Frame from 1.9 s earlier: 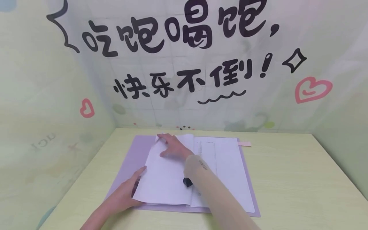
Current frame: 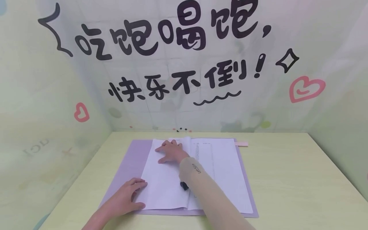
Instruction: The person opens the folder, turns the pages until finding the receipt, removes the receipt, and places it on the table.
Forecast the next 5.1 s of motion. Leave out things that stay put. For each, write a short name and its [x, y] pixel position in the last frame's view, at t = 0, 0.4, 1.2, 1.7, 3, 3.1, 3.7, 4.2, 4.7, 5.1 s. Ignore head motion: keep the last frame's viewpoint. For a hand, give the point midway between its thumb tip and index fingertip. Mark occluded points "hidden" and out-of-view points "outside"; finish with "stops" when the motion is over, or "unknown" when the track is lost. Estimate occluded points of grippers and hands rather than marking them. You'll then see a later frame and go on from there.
right hand: [152, 156] [152, 155] [155, 153] [185, 138] [227, 145] [227, 145] [227, 146] [228, 147] [227, 143] [227, 143]

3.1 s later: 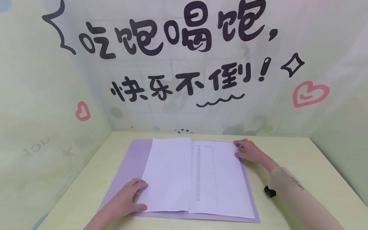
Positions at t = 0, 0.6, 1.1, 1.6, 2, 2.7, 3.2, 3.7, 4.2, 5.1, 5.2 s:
white page with printed chart: [219, 176] [219, 176] [219, 176] [220, 175] [220, 176] [222, 174] [224, 173] [223, 169] [216, 166] [187, 164] [185, 165]
right hand: [229, 148] [229, 149] [230, 149] [230, 145] [229, 145] [232, 144] [234, 144] [231, 130] [215, 118] [173, 118] [170, 119]

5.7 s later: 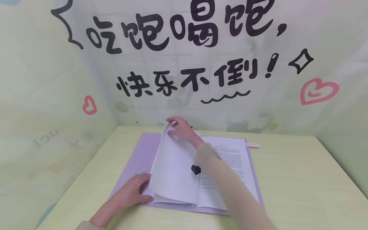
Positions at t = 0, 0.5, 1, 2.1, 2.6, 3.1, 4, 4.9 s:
right hand: [163, 126] [161, 138] [162, 144] [162, 148] [162, 148] [166, 143] [213, 131] [238, 140]

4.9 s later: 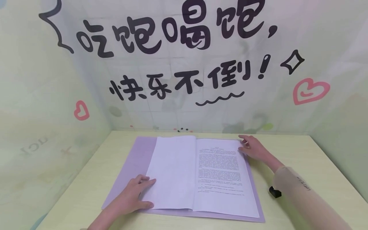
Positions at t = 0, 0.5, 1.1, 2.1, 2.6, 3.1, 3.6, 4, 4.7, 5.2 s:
white page with dense text: [223, 175] [223, 176] [223, 175] [222, 175] [223, 174] [224, 171] [223, 167] [217, 164] [197, 162] [183, 165]
right hand: [233, 141] [233, 147] [233, 148] [232, 149] [232, 146] [232, 140] [229, 129] [219, 119] [188, 115] [168, 121]

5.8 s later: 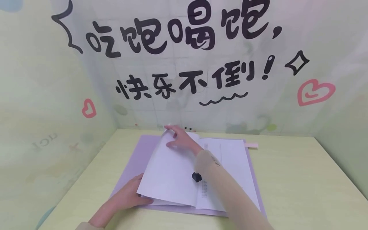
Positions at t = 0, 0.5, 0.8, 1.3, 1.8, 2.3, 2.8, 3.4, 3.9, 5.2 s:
left hand: [151, 190] [150, 186] [147, 184] [149, 187] [151, 186] [154, 187] stops
right hand: [161, 135] [160, 145] [160, 148] [161, 152] [162, 152] [164, 149] [183, 130] [217, 132] [232, 142] [234, 150]

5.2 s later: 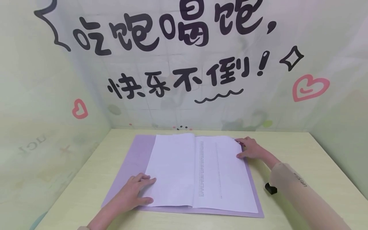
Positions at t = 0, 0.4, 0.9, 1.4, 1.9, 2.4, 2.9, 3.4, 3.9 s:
white page with printed chart: [221, 172] [222, 172] [223, 170] [217, 167] [203, 164] [188, 163] [170, 167] [164, 170] [165, 173]
left hand: [149, 189] [149, 189] [148, 190] [149, 190] [149, 190] [149, 191] [146, 192] [148, 192] [142, 189]
right hand: [230, 148] [231, 143] [229, 136] [222, 123] [206, 113] [183, 113] [163, 123] [155, 136] [155, 145]

